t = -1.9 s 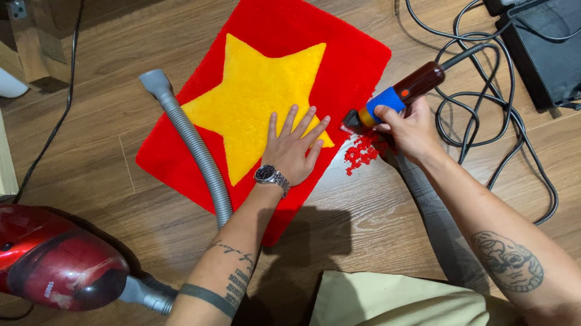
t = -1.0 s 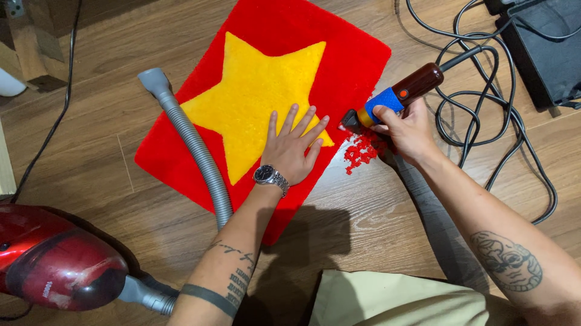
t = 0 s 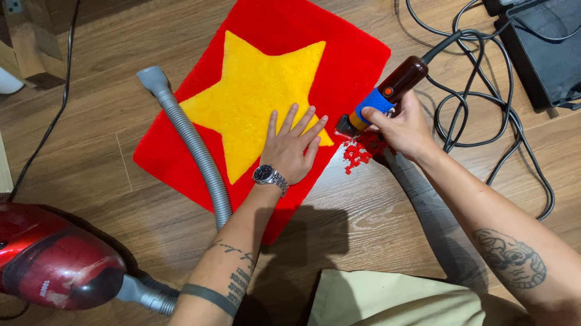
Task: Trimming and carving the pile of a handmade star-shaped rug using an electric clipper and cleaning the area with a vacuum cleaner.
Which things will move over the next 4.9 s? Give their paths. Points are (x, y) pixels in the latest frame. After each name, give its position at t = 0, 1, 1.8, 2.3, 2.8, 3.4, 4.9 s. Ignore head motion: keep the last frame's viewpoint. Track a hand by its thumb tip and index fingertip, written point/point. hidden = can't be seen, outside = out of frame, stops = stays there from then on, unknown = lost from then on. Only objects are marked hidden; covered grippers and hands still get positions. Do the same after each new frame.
electric clipper with blue band: (382, 97) (374, 107) (378, 109) (389, 103) (381, 108) (381, 103) (377, 107)
right hand: (366, 111)/(383, 93) (356, 125)/(372, 103) (360, 123)/(378, 106) (374, 111)/(391, 100) (367, 118)/(383, 104) (365, 113)/(384, 97) (361, 113)/(383, 100)

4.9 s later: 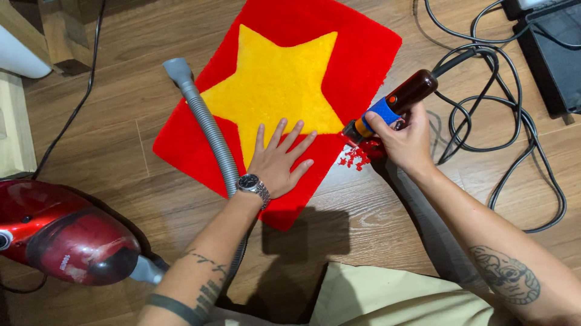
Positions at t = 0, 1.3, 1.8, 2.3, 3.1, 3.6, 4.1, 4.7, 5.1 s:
electric clipper with blue band: (390, 107) (385, 104) (380, 110) (383, 102) (365, 112) (381, 104) (374, 112) (379, 106) (365, 103)
right hand: (373, 111)/(396, 100) (370, 107)/(394, 96) (363, 115)/(384, 105) (364, 106)/(389, 94) (345, 121)/(366, 102) (365, 108)/(386, 99) (360, 118)/(378, 107) (360, 114)/(382, 99) (345, 109)/(370, 96)

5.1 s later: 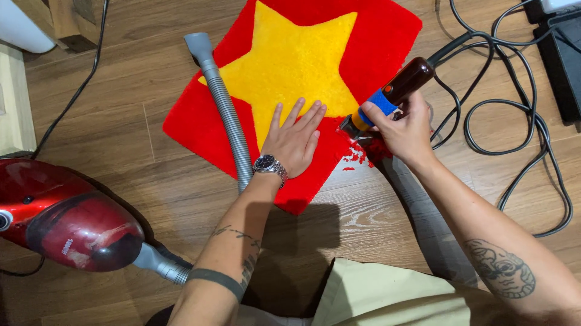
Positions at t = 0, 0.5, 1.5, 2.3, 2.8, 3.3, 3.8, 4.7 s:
electric clipper with blue band: (388, 97) (376, 107) (420, 114) (411, 93) (413, 90) (399, 98) (399, 98) (391, 103)
right hand: (367, 101)/(392, 90) (353, 107)/(375, 93) (403, 120)/(422, 108) (401, 97)/(409, 91) (400, 95)/(410, 89) (387, 105)/(399, 96) (385, 104)/(399, 94) (376, 110)/(390, 101)

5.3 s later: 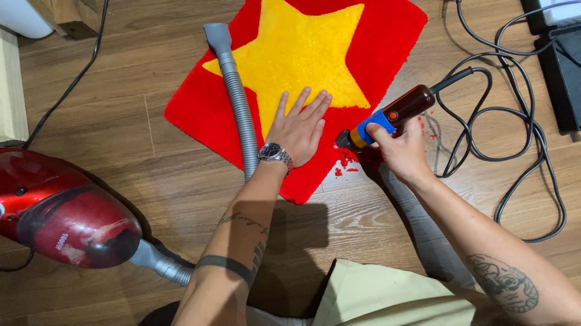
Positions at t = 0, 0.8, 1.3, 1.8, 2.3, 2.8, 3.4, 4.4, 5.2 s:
electric clipper with blue band: (386, 119) (383, 122) (391, 114) (381, 108) (388, 99) (373, 111) (367, 127) (417, 145) (402, 103)
red rug with yellow star: (296, 63) (296, 63) (296, 63) (296, 63) (297, 62) (296, 63) (296, 63) (299, 56) (305, 54)
left hand: (321, 122)/(329, 98) (322, 121)/(330, 99) (324, 122)/(329, 99) (324, 121)/(331, 100) (325, 121)/(330, 100) (325, 120)/(330, 101) (325, 120)/(330, 101) (327, 116)/(330, 96) (310, 143)/(319, 120)
right hand: (373, 126)/(386, 117) (370, 131)/(383, 122) (373, 121)/(394, 109) (365, 109)/(383, 102) (372, 101)/(390, 95) (350, 115)/(369, 106) (349, 135)/(365, 121) (400, 157)/(421, 132) (391, 98)/(404, 98)

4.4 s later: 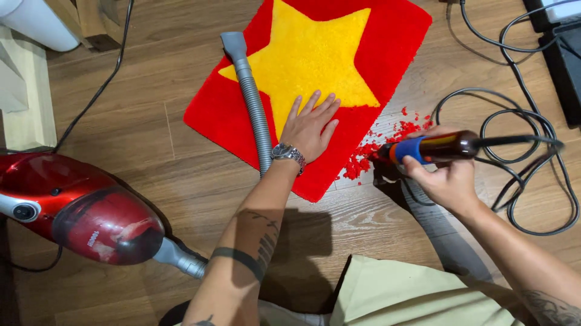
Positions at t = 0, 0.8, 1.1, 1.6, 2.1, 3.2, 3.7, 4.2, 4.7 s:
electric clipper with blue band: (423, 149) (408, 109) (402, 111) (394, 118) (398, 113) (379, 136) (403, 123) (398, 101) (381, 109)
left hand: (335, 122)/(338, 103) (319, 148)/(327, 126) (318, 147)/(327, 125) stops
right hand: (407, 160)/(427, 136) (397, 104)/(409, 104) (391, 109)/(405, 104) (386, 119)/(396, 113) (390, 113)/(400, 108) (371, 135)/(379, 131) (389, 122)/(408, 113) (390, 95)/(403, 94) (366, 108)/(380, 102)

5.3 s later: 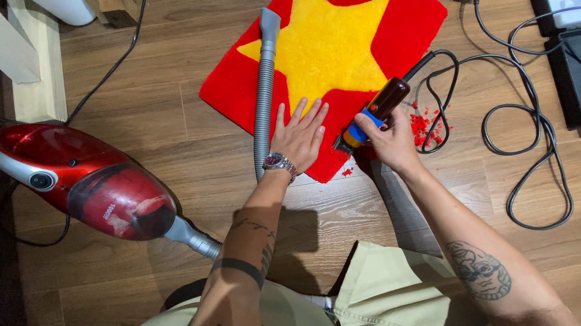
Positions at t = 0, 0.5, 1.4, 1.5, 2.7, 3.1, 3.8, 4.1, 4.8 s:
electric clipper with blue band: (372, 116) (392, 110) (376, 123) (375, 126) (386, 98) (377, 105) (376, 127) (408, 110) (408, 113)
right hand: (357, 114)/(370, 109) (379, 107)/(391, 103) (360, 124)/(375, 118) (357, 126)/(372, 120) (370, 93)/(387, 87) (358, 102)/(374, 94) (366, 126)/(379, 119) (405, 107)/(412, 108) (405, 112)/(412, 111)

